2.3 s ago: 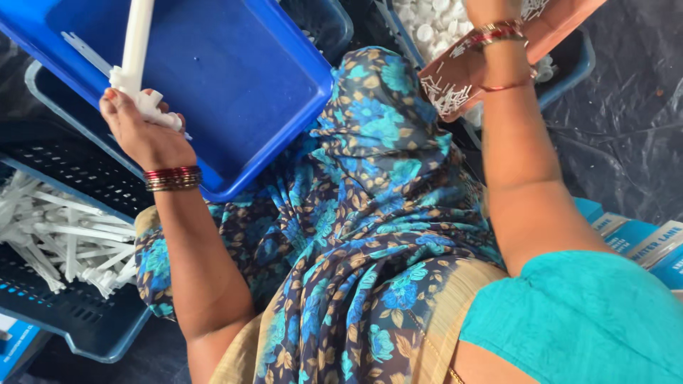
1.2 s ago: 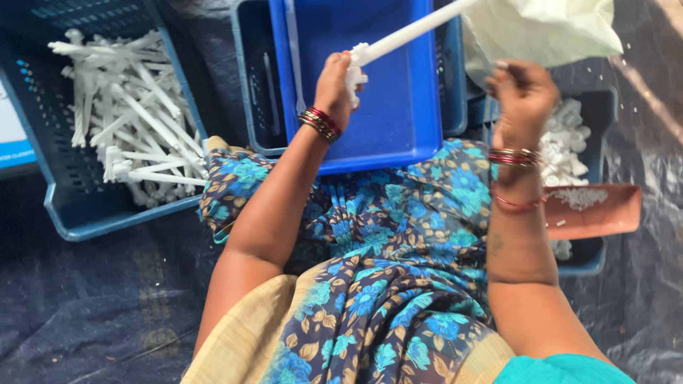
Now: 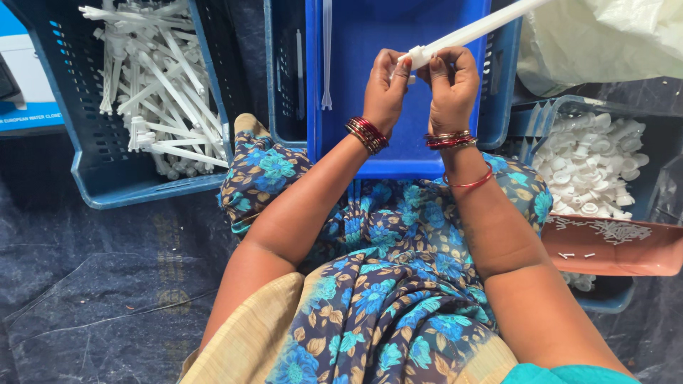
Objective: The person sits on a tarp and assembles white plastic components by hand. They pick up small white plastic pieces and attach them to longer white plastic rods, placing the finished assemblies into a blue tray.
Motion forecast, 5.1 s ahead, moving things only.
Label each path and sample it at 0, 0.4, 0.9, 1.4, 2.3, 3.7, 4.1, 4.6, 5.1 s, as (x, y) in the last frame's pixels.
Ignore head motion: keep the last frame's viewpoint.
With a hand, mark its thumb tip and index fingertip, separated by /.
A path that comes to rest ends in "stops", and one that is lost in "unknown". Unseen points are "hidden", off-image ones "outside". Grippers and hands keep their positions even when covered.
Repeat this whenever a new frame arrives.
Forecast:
white plastic rod assembly: (475, 30) (484, 33) (448, 24) (469, 41) (443, 44) (461, 80) (460, 79) (455, 78) (462, 78)
left hand: (409, 58)/(409, 64) (411, 65)/(407, 63) (384, 50)/(392, 61) (378, 51)/(398, 55) (399, 57)/(398, 63) (416, 72)/(409, 52) (418, 73)/(413, 54) (416, 71)/(412, 56) (408, 72)/(403, 61)
right hand: (434, 58)/(435, 58) (435, 62)/(436, 63) (407, 70)/(408, 67) (402, 73)/(406, 71) (411, 73)/(415, 70) (423, 70)/(428, 57) (421, 70)/(426, 58) (420, 69)/(428, 56) (417, 75)/(422, 58)

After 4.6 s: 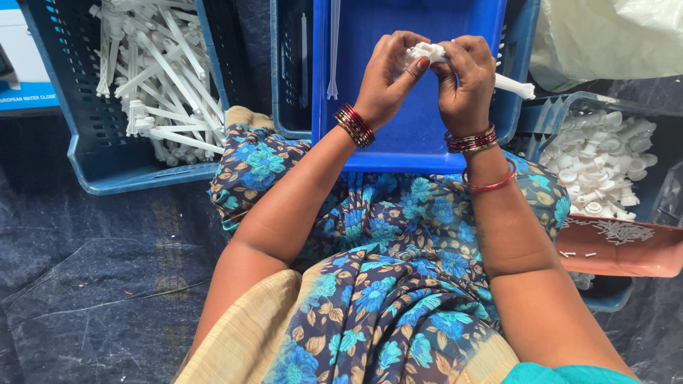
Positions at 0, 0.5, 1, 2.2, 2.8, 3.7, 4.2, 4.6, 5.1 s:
white plastic rod assembly: (467, 70) (474, 71) (485, 65) (472, 36) (473, 39) (461, 105) (465, 109) (462, 109) outside
left hand: (426, 61)/(423, 45) (418, 62)/(413, 50) (410, 53)/(415, 54) (399, 54)/(406, 58) (420, 69)/(419, 59) (410, 66)/(406, 63) (423, 80)/(403, 71) (424, 78)/(403, 75) (365, 25)/(353, 18)
right hand: (431, 60)/(440, 46) (427, 65)/(433, 48) (428, 67)/(427, 49) (409, 69)/(412, 72) (427, 73)/(422, 76) (398, 89)/(418, 68) (409, 88)/(417, 77) (413, 84)/(413, 80) (429, 53)/(470, 5)

